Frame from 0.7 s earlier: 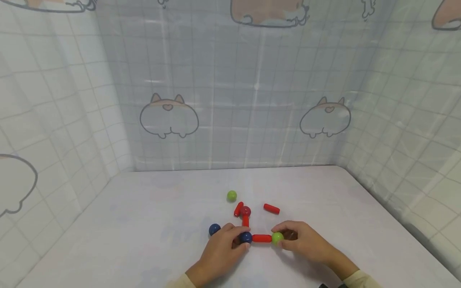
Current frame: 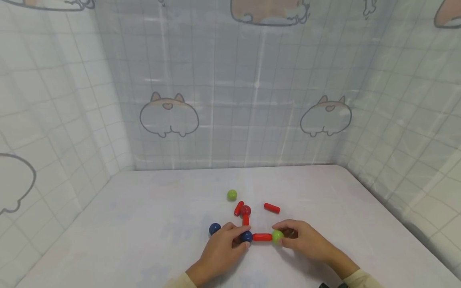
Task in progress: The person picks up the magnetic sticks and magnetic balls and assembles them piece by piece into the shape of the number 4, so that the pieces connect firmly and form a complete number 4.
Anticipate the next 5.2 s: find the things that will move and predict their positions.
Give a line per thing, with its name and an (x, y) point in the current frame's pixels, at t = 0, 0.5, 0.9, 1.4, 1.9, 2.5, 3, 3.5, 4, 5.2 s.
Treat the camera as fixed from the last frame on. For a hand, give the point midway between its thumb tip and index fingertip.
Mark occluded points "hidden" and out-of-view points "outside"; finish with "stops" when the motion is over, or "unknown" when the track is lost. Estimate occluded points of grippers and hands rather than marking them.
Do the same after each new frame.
red magnetic stick: (272, 208) (272, 208) (272, 208) (272, 208) (272, 208) (271, 208) (274, 207) (277, 211) (276, 216) (274, 220)
right hand: (268, 237) (269, 238) (274, 231) (277, 217) (266, 204) (265, 209) (267, 205) (269, 209) (267, 211) (266, 216)

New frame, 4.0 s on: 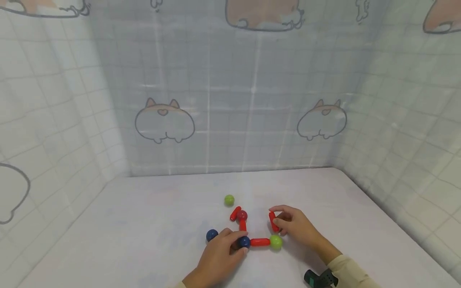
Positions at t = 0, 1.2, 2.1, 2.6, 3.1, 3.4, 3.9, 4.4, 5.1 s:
blue magnetic ball: (212, 236) (212, 236) (212, 236) (212, 236) (212, 236) (212, 236) (212, 236) (213, 239) (231, 218)
left hand: (243, 246) (243, 248) (242, 247) (242, 247) (241, 248) (227, 235) (212, 234) (212, 243) (227, 221)
right hand: (265, 217) (264, 222) (267, 226) (265, 228) (265, 230) (265, 230) (264, 230) (262, 236) (261, 238)

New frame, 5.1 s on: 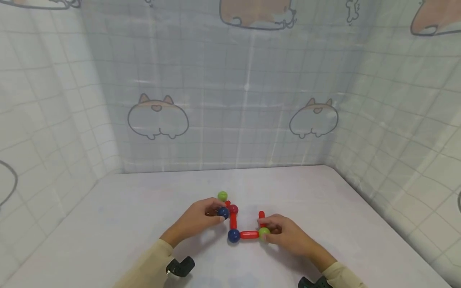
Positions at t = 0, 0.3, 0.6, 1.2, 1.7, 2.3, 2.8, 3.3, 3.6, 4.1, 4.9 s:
blue magnetic ball: (223, 213) (231, 206) (237, 200) (246, 197) (257, 199) (259, 202) (260, 204) stops
left hand: (219, 215) (226, 207) (234, 201) (244, 197) (254, 200) (256, 203) stops

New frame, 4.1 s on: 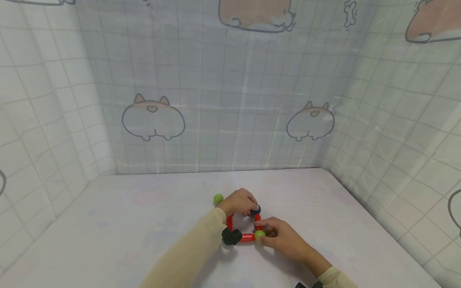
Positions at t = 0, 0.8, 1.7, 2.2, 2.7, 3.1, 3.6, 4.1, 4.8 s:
left hand: (252, 210) (252, 209) (251, 210) (250, 206) (235, 194) (219, 198) (215, 209) (215, 214) (213, 220)

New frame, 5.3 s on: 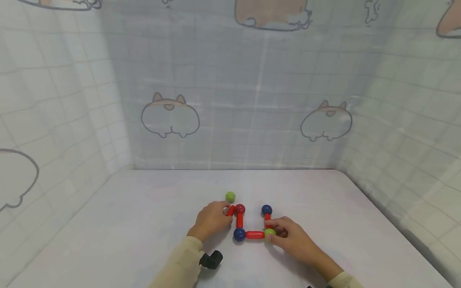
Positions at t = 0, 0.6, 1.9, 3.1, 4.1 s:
red magnetic stick: (230, 211) (230, 212) (234, 210) (239, 213) (252, 221)
left hand: (223, 217) (225, 216) (229, 212) (235, 213) (247, 223)

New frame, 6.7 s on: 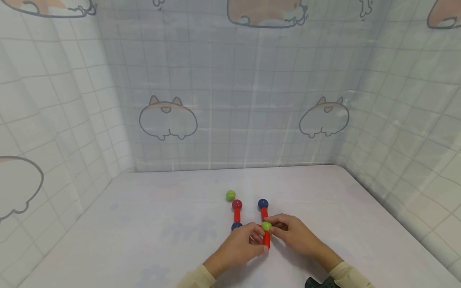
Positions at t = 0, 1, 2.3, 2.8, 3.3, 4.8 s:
left hand: (260, 246) (261, 247) (228, 212) (219, 201) (218, 196) (222, 197)

